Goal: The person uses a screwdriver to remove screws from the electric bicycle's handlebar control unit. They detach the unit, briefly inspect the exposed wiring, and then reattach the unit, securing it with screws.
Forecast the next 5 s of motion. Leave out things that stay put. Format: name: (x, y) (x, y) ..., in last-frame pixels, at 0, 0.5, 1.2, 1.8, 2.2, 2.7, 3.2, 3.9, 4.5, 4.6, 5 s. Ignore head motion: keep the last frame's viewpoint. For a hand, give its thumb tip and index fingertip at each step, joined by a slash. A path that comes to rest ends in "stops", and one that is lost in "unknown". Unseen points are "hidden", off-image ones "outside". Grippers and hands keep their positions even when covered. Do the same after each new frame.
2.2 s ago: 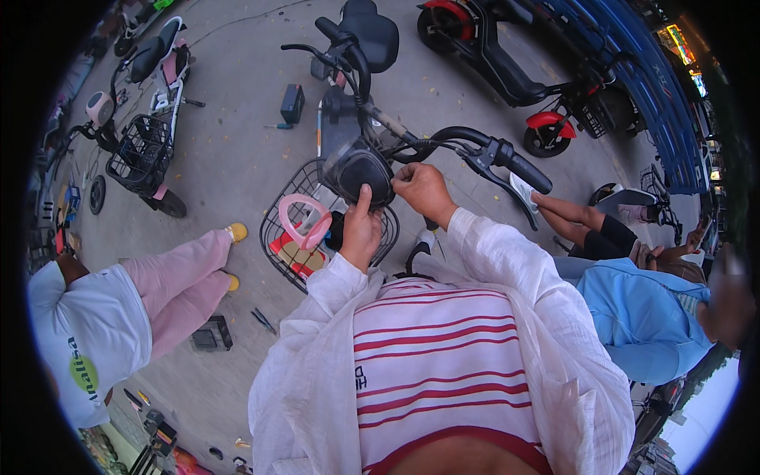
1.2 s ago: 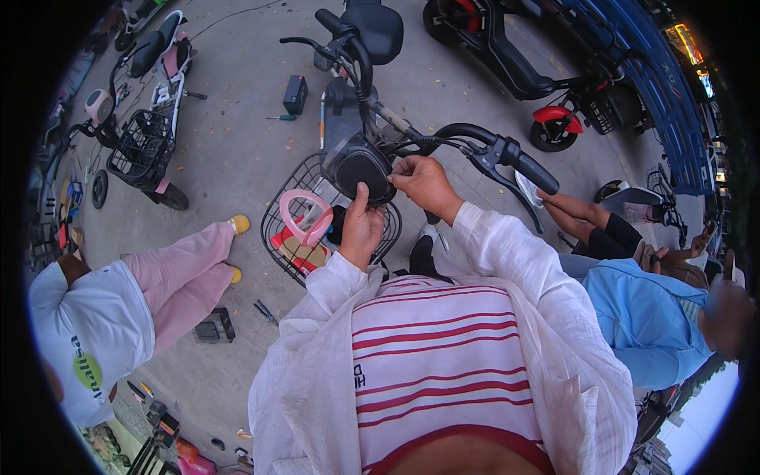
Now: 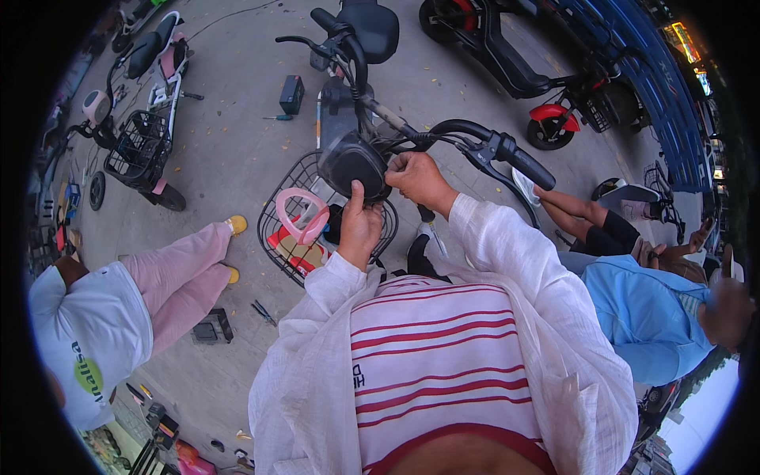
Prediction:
yellow and black screwdriver: (425, 213) (438, 182) (439, 144) (436, 143) (419, 155) (411, 150) (401, 143) (394, 135) (394, 138) (395, 137) (397, 129)
left hand: (352, 183)/(369, 176) (359, 184)/(367, 175) (373, 181)/(372, 166) (376, 183)/(375, 167) (382, 183)/(378, 166) (379, 178)/(381, 166) stops
right hand: (389, 175)/(393, 176) (435, 175)/(429, 147) (442, 146)/(464, 121) (432, 149)/(455, 125) (400, 170)/(437, 145) (386, 134)/(407, 114) (388, 152)/(392, 117) (397, 150)/(391, 119) (394, 147)/(388, 112) (397, 144)/(393, 112) (399, 146)/(398, 110)

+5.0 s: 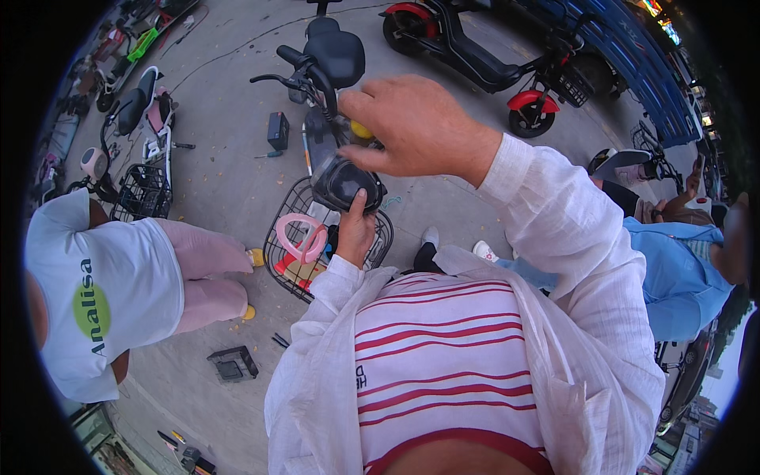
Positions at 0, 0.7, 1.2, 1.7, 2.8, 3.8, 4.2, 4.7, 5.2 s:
yellow and black screwdriver: (357, 133) (356, 133) (362, 138) (364, 129) (364, 136) (361, 131) (368, 130) (440, 205) (449, 231)
left hand: (360, 191)/(361, 180) (362, 192)/(359, 179) (362, 191)/(361, 179) (362, 192)/(361, 180) (361, 191)/(360, 180) (362, 191)/(360, 180) (361, 191)/(359, 180) (337, 185)/(362, 188) (328, 180)/(353, 193)
right hand: (362, 147)/(355, 117) (367, 146)/(360, 121) (360, 148)/(359, 116) (381, 142)/(366, 113) (376, 140)/(365, 112) (369, 141)/(365, 115) (392, 138)/(366, 117) (461, 207)/(466, 190) (471, 233)/(480, 223)

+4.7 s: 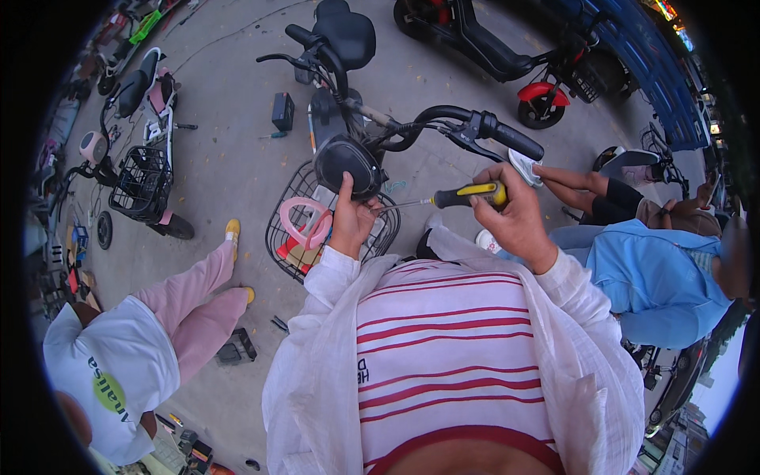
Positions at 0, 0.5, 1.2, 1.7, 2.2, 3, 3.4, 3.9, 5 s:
yellow and black screwdriver: (454, 197) (461, 224) (441, 162) (438, 157) (434, 133) (425, 156) (419, 158) (461, 167) (423, 202)
left hand: (345, 171)/(371, 174) (335, 166)/(360, 180) (364, 172)/(373, 186) (365, 172)/(375, 184) (369, 174)/(375, 181) (368, 172)/(375, 179) (367, 172)/(374, 179) stops
right hand: (475, 200)/(482, 184) (484, 227)/(493, 217) (436, 164)/(454, 140) (431, 160)/(450, 134) (422, 123)/(451, 107) (436, 170)/(428, 135) (434, 173)/(416, 144) (467, 172)/(455, 150) (385, 173)/(386, 175)

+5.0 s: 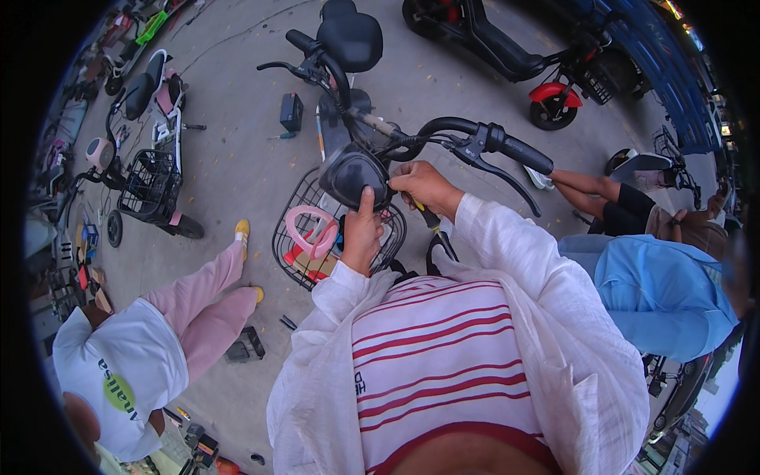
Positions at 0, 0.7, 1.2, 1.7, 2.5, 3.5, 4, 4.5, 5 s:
yellow and black screwdriver: (427, 215) (406, 210) (392, 207) (395, 206) (400, 202) (421, 217) (453, 183) (441, 172) (431, 176)
left hand: (367, 187)/(378, 199) (336, 204)/(356, 208) (358, 206)/(366, 195) (348, 207)/(359, 198) (346, 193)/(357, 189) (346, 199)/(367, 189) (347, 186)/(362, 175) (360, 183)/(365, 170) (362, 183)/(362, 171)
right hand: (390, 185)/(391, 186) (376, 207)/(379, 183) (391, 219)/(382, 201) (388, 214)/(380, 196) (384, 209)/(379, 192) (392, 187)/(385, 177) (449, 154)/(445, 145) (458, 136)/(458, 148) (447, 143)/(448, 153)

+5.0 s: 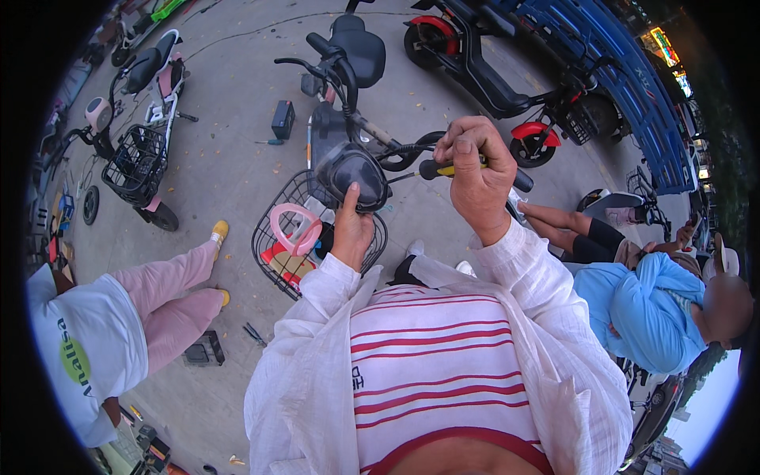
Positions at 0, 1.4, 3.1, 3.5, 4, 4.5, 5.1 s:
yellow and black screwdriver: (437, 169) (409, 145) (437, 150) (428, 150) (420, 158) (406, 186) (421, 136)
right hand: (456, 140)/(453, 152) (401, 160)/(414, 135) (427, 146)/(457, 137) (418, 144)/(446, 132) (408, 159)/(436, 145) (396, 193)/(414, 171) (408, 133)/(436, 121)

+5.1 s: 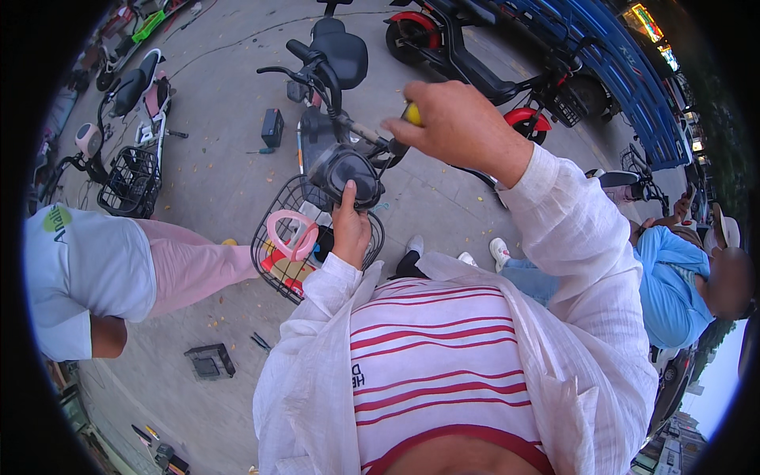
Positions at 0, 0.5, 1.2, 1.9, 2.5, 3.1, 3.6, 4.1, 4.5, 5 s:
yellow and black screwdriver: (405, 128) (396, 136) (395, 134) (388, 136) (383, 150) (430, 126) hidden hidden hidden hidden
black round handlebar control unit: (346, 177) (346, 176) (342, 179) (342, 181) (342, 180) (340, 181) (335, 187) (334, 187) stops
left hand: (348, 184)/(350, 175) (349, 184)/(350, 175) (346, 185)/(350, 177) (343, 186)/(349, 178) (340, 187)/(347, 178) (331, 188)/(344, 178) (323, 198)/(341, 190) (323, 205)/(331, 198) (334, 200)/(342, 196) (331, 195)/(337, 194)
right hand: (391, 127)/(419, 112) (388, 146)/(391, 115) (396, 149)/(392, 119) (394, 151)/(382, 125) (392, 156)/(370, 133) (448, 130)/(434, 98) (371, 196)/(373, 180) (355, 214)/(357, 200) stops

